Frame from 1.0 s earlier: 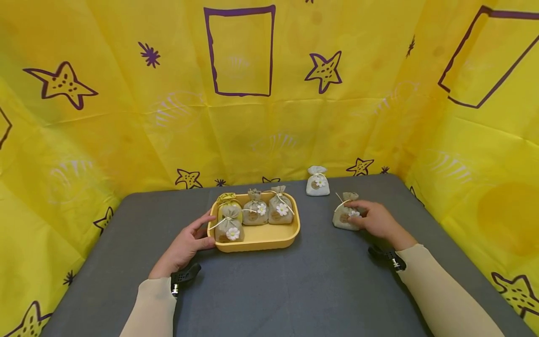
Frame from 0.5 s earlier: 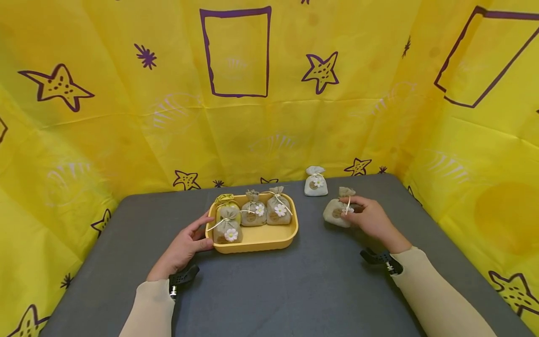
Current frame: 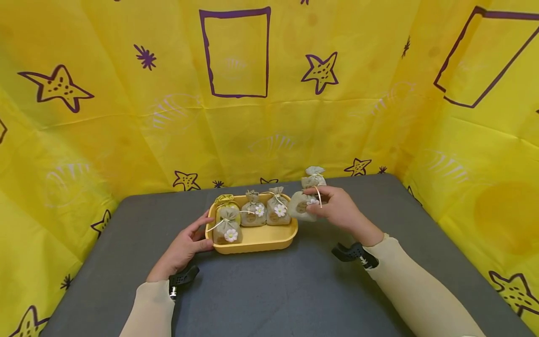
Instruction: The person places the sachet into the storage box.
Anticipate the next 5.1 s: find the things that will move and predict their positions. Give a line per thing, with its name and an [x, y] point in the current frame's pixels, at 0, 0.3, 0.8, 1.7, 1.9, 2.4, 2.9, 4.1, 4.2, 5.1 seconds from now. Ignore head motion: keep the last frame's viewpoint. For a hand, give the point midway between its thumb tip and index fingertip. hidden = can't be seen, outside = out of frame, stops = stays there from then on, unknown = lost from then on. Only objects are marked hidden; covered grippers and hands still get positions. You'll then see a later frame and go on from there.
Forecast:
beige burlap sachet with flower: [304, 203] [282, 206] [265, 213] [253, 229] stops
right hand: [302, 201] [281, 205] [262, 212] [252, 222] [253, 223] [263, 215] [312, 213] [336, 188] [333, 187] [315, 188]

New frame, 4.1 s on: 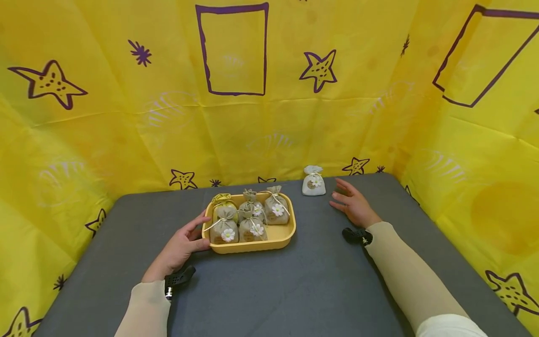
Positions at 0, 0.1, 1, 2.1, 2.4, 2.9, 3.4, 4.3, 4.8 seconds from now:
white sachet with flower: [313, 183] [313, 183] [314, 185] [322, 209] [324, 219] [318, 208] [286, 206] [275, 219] [273, 223]
right hand: [334, 187] [331, 186] [313, 187] [320, 210] [323, 220] [319, 208] [288, 207] [275, 222] [272, 222]

